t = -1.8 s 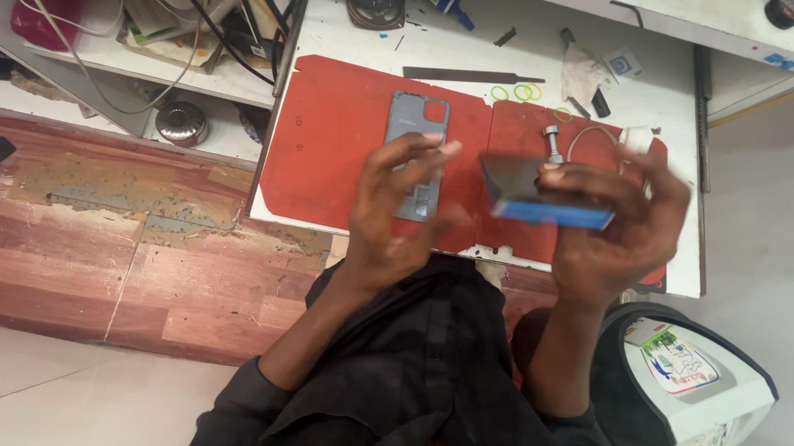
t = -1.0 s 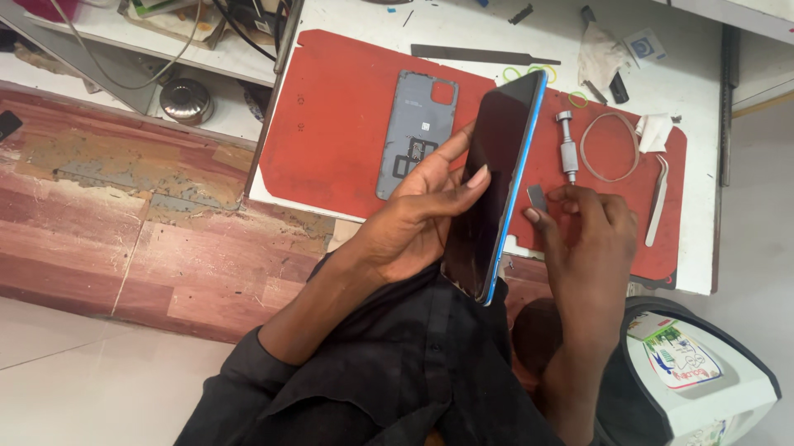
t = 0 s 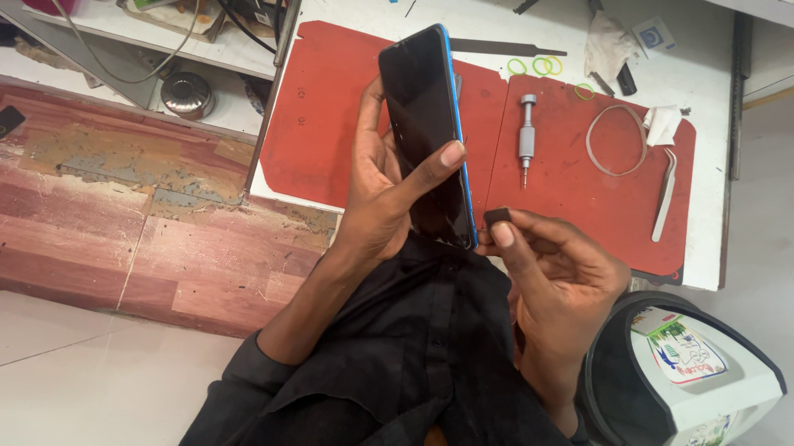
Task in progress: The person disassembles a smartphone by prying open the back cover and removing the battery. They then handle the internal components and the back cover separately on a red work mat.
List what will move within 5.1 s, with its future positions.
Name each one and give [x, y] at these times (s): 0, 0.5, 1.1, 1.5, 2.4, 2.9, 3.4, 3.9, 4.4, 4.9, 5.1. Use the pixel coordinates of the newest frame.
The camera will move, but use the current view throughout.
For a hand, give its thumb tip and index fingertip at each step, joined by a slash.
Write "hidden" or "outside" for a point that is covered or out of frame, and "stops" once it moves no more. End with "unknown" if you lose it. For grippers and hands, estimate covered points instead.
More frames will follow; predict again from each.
smartphone body with screen and battery: [427, 134] [425, 131] [402, 139] [402, 148] [406, 141] [418, 156] [428, 170] [437, 179] stops
blue phone mid-frame: [457, 134] [465, 131] [443, 134] [449, 140] [441, 137] [460, 152] [472, 165] [481, 174] [449, 120] [457, 132] [450, 132]
small dark pry card: [498, 218] [485, 207] [467, 205] [473, 219] [511, 210] [475, 193] [472, 194] [497, 164] [491, 168] [495, 181] [493, 179]
left hand: [456, 156]/[403, 68] [463, 157]/[400, 67] [448, 154]/[372, 98] [457, 174]/[372, 116] [443, 154]/[378, 97] [438, 161]/[393, 112] [451, 178]/[411, 122] [453, 179]/[417, 119] [460, 184]/[416, 118] [461, 212]/[418, 130] [466, 222]/[415, 140]
right hand: [502, 230]/[511, 213] [487, 216]/[496, 201] [470, 215]/[483, 211] [472, 222]/[487, 223] [511, 217]/[522, 207] [479, 201]/[492, 193] [477, 200]/[481, 194] [499, 178]/[512, 163] [488, 172]/[501, 173] [499, 180]/[503, 187] [497, 176]/[503, 178]

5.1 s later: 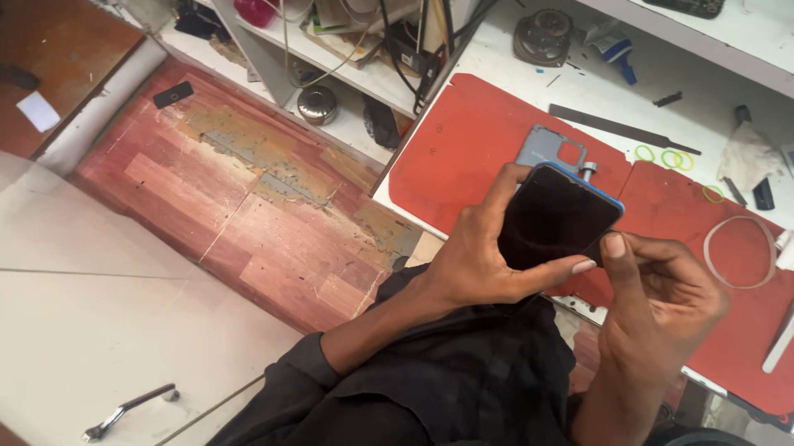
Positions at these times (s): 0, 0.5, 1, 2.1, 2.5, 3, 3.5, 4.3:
smartphone body with screen and battery: [556, 223] [561, 232] [530, 204] [539, 225] [544, 231] [550, 241] [559, 257] [553, 247]
blue phone mid-frame: [586, 186] [600, 211] [561, 174] [576, 209] [581, 215] [588, 230] [592, 249] [587, 224]
small dark pry card: [605, 239] [611, 257] [657, 240] [610, 244] [616, 250] [626, 266] [640, 255] [615, 258]
left hand: [580, 268]/[547, 185] [569, 274]/[562, 184] [551, 255]/[533, 174] [539, 258]/[539, 179] [549, 269]/[540, 189] [557, 282]/[550, 190] [560, 298]/[552, 213] [549, 277]/[553, 208]
right hand: [612, 238]/[616, 242] [611, 255]/[627, 255] [670, 243]/[674, 233] [615, 256]/[636, 253] [618, 258]/[640, 255] [641, 269]/[656, 257] [662, 262]/[684, 243] [614, 248]/[629, 253]

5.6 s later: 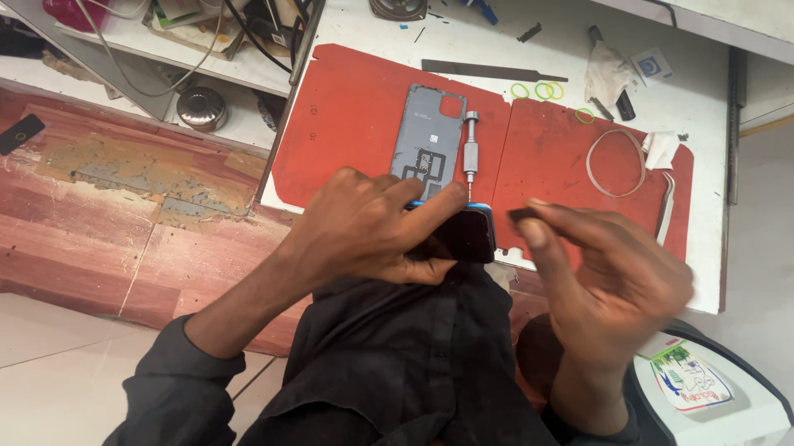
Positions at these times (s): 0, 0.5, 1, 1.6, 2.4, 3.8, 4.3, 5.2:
smartphone body with screen and battery: [453, 233] [451, 239] [461, 242] [465, 248] [471, 254] [410, 185] [399, 180] [411, 183]
blue phone mid-frame: [466, 208] [466, 215] [446, 221] [446, 230] [484, 244] [443, 182] stops
small dark pry card: [521, 216] [496, 221] [504, 230] [491, 239] hidden [459, 210] [452, 214] [449, 202]
left hand: [459, 264]/[451, 189] [453, 267]/[449, 195] [444, 217]/[441, 203] [442, 223]/[440, 215] [451, 278]/[467, 212] [412, 157]/[369, 95] [420, 169]/[363, 115] [453, 232]/[399, 98]
right hand: [539, 222]/[554, 213] [509, 225]/[523, 209] [518, 234]/[514, 215] [501, 241]/[500, 224] [488, 260]/[528, 248] [468, 227]/[478, 203] [453, 218]/[467, 204] [454, 213]/[466, 196]

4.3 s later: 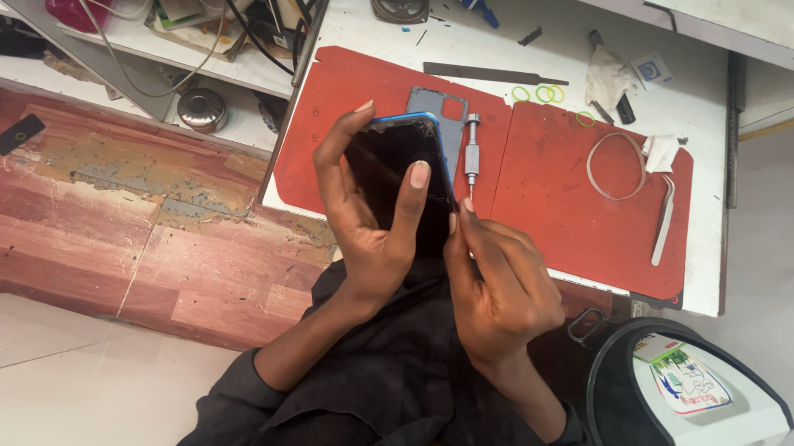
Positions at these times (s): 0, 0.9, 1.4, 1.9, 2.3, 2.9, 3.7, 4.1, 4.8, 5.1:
smartphone body with screen and battery: [402, 180] [414, 182] [416, 194] [393, 186] [398, 207] [440, 214] [449, 219] [448, 216] [442, 243] [399, 231]
blue phone mid-frame: [445, 173] [447, 175] [442, 182] [402, 181] [406, 205] [473, 223] [492, 202] [490, 189] [479, 186] [445, 242]
small dark pry card: [455, 213] [452, 202] [451, 198] [523, 171] [536, 177] [548, 183] stops
left hand: [423, 169]/[365, 114] [456, 232]/[402, 96] [449, 234]/[410, 106] [410, 206]/[372, 82] [416, 226]/[403, 97] [446, 274]/[463, 154] [446, 278]/[473, 176] [443, 280]/[475, 175] [432, 305]/[455, 155] [414, 269]/[417, 117]
right hand: [456, 217]/[470, 204] [457, 213]/[469, 196] [460, 210]/[464, 190] [532, 167]/[539, 154] [538, 166]/[553, 152] [500, 196]/[484, 158] [496, 198]/[484, 177] [517, 202]/[489, 182] [494, 200]/[471, 176] [470, 181]/[470, 134]

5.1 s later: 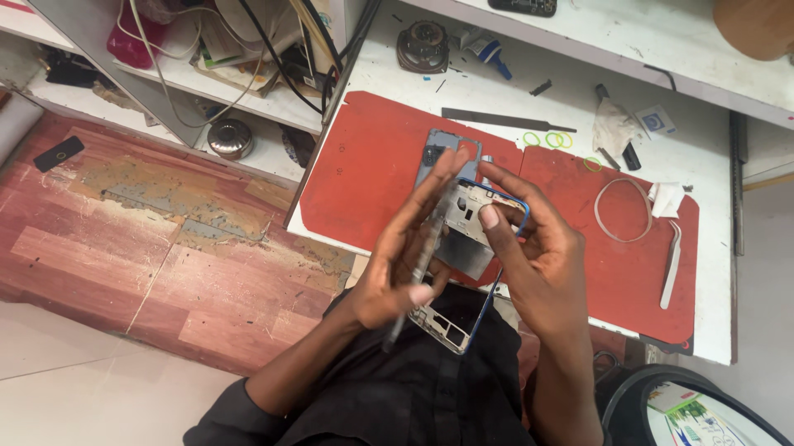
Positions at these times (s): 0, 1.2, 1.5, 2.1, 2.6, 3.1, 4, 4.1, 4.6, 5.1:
smartphone body with screen and battery: [422, 254] [341, 194] [339, 196] [346, 196] [375, 215] [490, 223] [446, 251] [446, 252] [450, 244] [447, 223]
blue phone mid-frame: [469, 263] [439, 172] [433, 175] [440, 181] [451, 161] stops
left hand: [434, 289]/[442, 155] [310, 164]/[359, 114] [311, 166]/[356, 118] [319, 167]/[364, 121] [335, 207]/[393, 133] [464, 226]/[461, 170] [467, 224]/[469, 205] [461, 222]/[466, 206] [448, 212]/[429, 156] [398, 186]/[474, 169]
right hand: [487, 213]/[488, 172] [474, 127]/[472, 98] [476, 138]/[482, 113] [472, 148]/[478, 122] [477, 193]/[478, 169] [482, 265]/[485, 233] [445, 277]/[447, 247] [444, 280]/[446, 253] [465, 264]/[462, 229] [465, 251]/[489, 215]

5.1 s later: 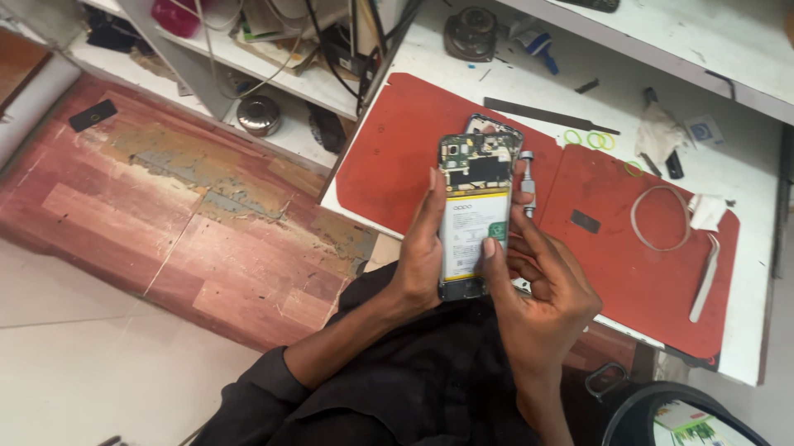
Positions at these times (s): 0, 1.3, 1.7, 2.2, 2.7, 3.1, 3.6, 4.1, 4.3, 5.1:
smartphone body with screen and battery: [474, 216] [458, 207] [462, 206] [473, 210] [473, 214] [471, 218] [454, 221] [457, 228] [431, 213] [452, 224]
left hand: [427, 174]/[506, 162] [420, 168]/[484, 151] [435, 178]/[477, 143] [456, 193]/[485, 142] [461, 203]/[484, 144] [457, 205]/[486, 155] [419, 190]/[460, 145] [416, 196]/[464, 146] [387, 186]/[436, 136] [485, 232]/[455, 153]
right hand: [491, 245]/[519, 210] [480, 232]/[490, 219] [473, 232]/[483, 221] [475, 232]/[490, 220] [468, 240]/[481, 232] [477, 243]/[484, 237] [473, 250]/[491, 230] [491, 238]/[489, 238] [510, 245]/[511, 229] [502, 234]/[502, 237]

